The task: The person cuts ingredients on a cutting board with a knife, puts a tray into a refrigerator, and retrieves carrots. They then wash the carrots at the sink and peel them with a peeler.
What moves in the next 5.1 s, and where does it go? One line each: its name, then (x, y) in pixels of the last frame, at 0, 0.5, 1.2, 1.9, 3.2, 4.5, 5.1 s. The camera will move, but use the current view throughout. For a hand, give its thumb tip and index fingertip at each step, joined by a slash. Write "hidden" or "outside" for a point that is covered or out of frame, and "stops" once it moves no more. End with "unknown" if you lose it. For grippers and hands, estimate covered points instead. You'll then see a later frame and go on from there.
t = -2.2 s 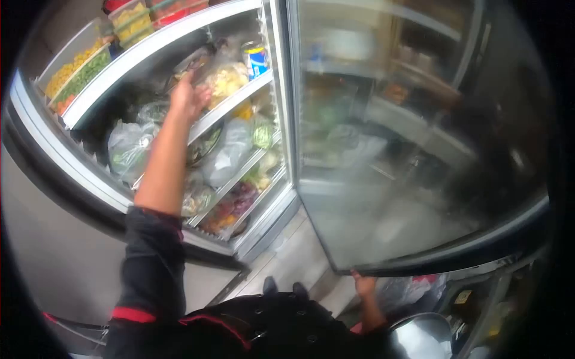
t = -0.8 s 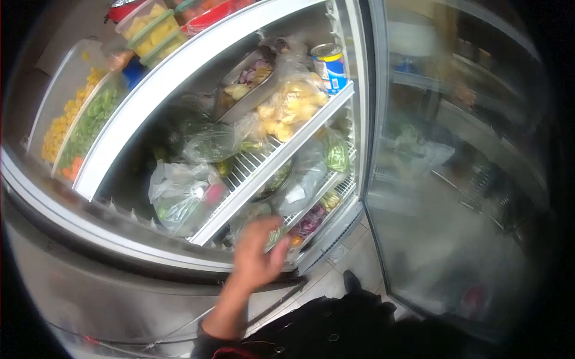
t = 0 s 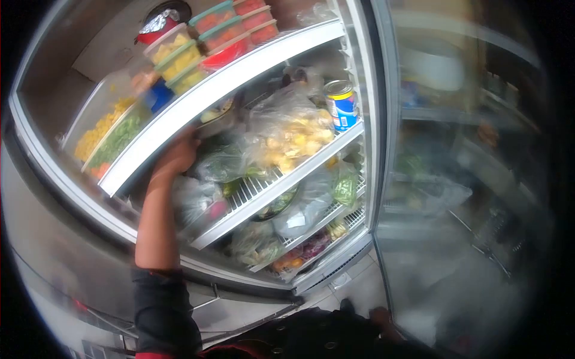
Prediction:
metal tray of cut vegetables: (212, 117) (185, 153) (171, 168) (171, 166) (172, 161) (187, 139) (271, 113)
pair of carrots: hidden hidden hidden hidden (276, 88) (384, 147) (389, 222)
bunch of green carrot stems: hidden hidden hidden hidden (306, 98) (413, 233) (406, 287)
left hand: (200, 141)/(197, 127) (169, 181)/(168, 178) (161, 197)/(158, 194) (161, 195)/(157, 192) (163, 190)/(159, 187) (199, 163)/(191, 162) (277, 129)/(271, 121)
right hand: (371, 314)/(373, 314) (223, 121)/(224, 116) (231, 110)/(233, 105) (240, 94)/(241, 90) (268, 79)/(266, 82) (408, 188)/(388, 169) (408, 252)/(393, 236)

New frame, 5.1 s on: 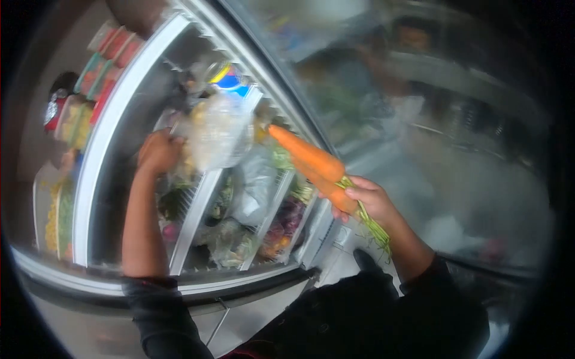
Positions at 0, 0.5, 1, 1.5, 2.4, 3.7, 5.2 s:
glass refrigerator door: (404, 108) (404, 108) (404, 108) (404, 108) (299, 250) (361, 109) hidden
metal tray of cut vegetables: (167, 127) (164, 168) (164, 168) (164, 168) hidden hidden hidden
pair of carrots: (314, 167) (378, 263) (429, 318) (489, 316) (461, 277) (478, 195) (542, 129)
bunch of green carrot stems: (370, 223) (395, 328) outside (464, 351) (460, 323) (510, 191) hidden
clear plastic bag of yellow pieces: (214, 133) (219, 146) (212, 137) (212, 137) (212, 137) hidden hidden
left hand: (178, 138)/(172, 134) (230, 182)/(223, 161) (380, 300)/(380, 293) (499, 310)/(502, 304) (444, 308)/(464, 291) (485, 189)/(490, 188) (541, 129)/(543, 131)
right hand: (350, 187)/(330, 178) (395, 291)/(383, 274) (430, 343)/(429, 324) (481, 333)/(482, 320) (467, 295)/(460, 285) (501, 181)/(493, 186) unknown

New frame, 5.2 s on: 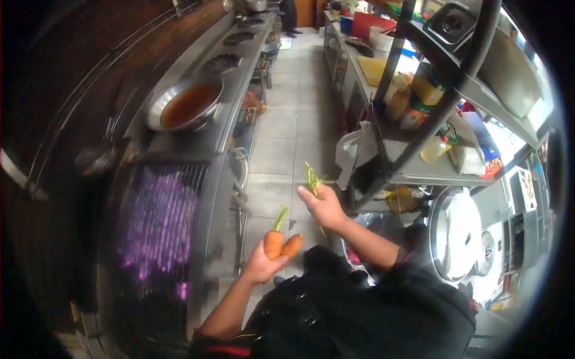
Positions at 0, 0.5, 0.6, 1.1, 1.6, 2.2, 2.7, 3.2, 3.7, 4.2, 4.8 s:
pair of carrots: (280, 245) (294, 144) (295, 120) (296, 74) (296, 52) (284, 38) (291, 22) (297, 16) (292, 14) (297, 6) (303, 2)
bunch of green carrot stems: (312, 178) (290, 108) (290, 86) (275, 63) (346, 82) (324, 44) (322, 39) (320, 35) (308, 10) (317, 8) (350, 6)
left hand: (287, 255)/(278, 234) (294, 161)/(295, 158) (295, 134)/(297, 135) (291, 85)/(295, 87) (295, 52)/(297, 53) (286, 38)/(283, 39) (292, 21)/(290, 22) (297, 16)/(296, 17) (293, 13)/(292, 14) (297, 6)/(297, 6) (306, 3)/(304, 4)
right hand: (298, 187)/(300, 197) (282, 108)/(284, 120) (284, 86)/(286, 98) (275, 63)/(282, 66) (339, 82)/(342, 87) (321, 44)/(323, 49) (329, 64)/(331, 67) (318, 34)/(319, 37) (307, 10)/(307, 12) (316, 8)/(315, 9) (348, 5)/(349, 8)

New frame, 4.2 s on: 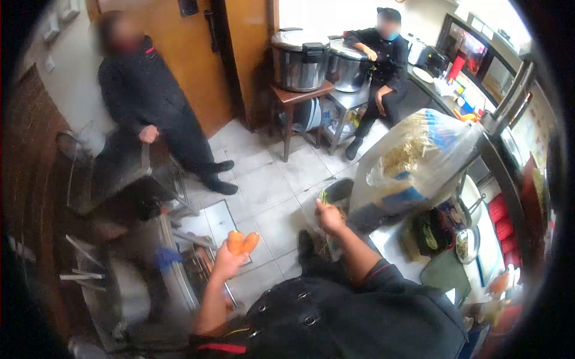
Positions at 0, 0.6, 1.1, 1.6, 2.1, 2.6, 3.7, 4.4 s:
pair of carrots: (241, 243) (236, 156) (240, 128) (220, 130) (173, 151) (133, 182) (93, 154) (93, 157)
bunch of green carrot stems: (323, 198) (378, 93) (416, 122) hidden hidden hidden hidden hidden
left hand: (246, 252)/(238, 237) (251, 157)/(242, 160) (249, 131)/(242, 132) (226, 127)/(222, 130) (173, 146)/(175, 146) (130, 176)/(135, 178) (88, 153)/(91, 151) (95, 153)/(97, 159)
right hand: (318, 197)/(318, 210) (372, 91)/(371, 100) (410, 121)/(411, 129) (398, 124)/(404, 132) (248, 119)/(250, 121) (120, 124)/(120, 130) (91, 154)/(93, 153) (92, 152)/(92, 156)

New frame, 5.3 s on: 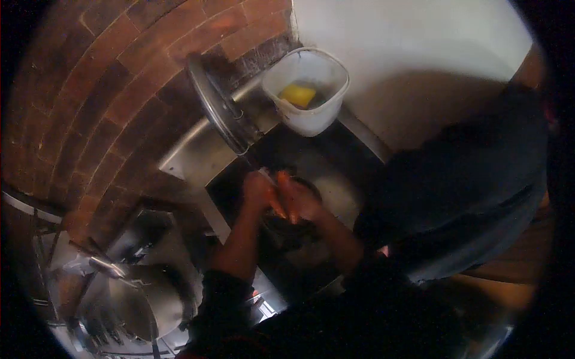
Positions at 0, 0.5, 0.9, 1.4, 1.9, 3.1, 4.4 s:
pair of carrots: (281, 197) (271, 184) (275, 202) (276, 204) (270, 195) (303, 269) (303, 285)
left hand: (261, 170)/(265, 167) (272, 164)/(273, 168) (263, 173)/(270, 168) (283, 179)/(276, 176) (282, 198)/(271, 186) (319, 264)/(311, 248) (332, 288)/(330, 264)
right hand: (289, 177)/(279, 185) (274, 189)/(267, 169) (267, 149)/(264, 151) (258, 135)/(248, 130) (303, 226)/(299, 221) (292, 339)/(302, 325) outside

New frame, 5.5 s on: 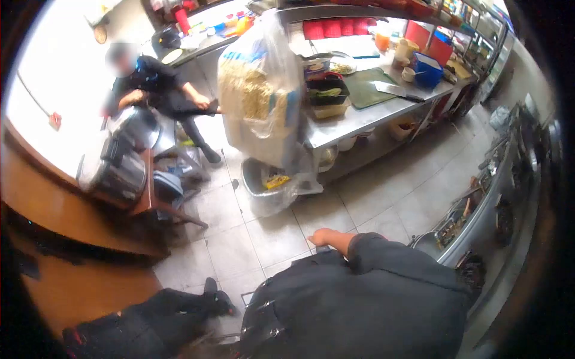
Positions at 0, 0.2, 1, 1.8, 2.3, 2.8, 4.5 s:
pair of carrots: hidden hidden (249, 155) (253, 152) (264, 167) (262, 166) (249, 165)
round metal plate with vegetable scraps: (340, 65) (340, 65) (340, 65) (340, 65) (339, 67) (337, 61) (364, 70)

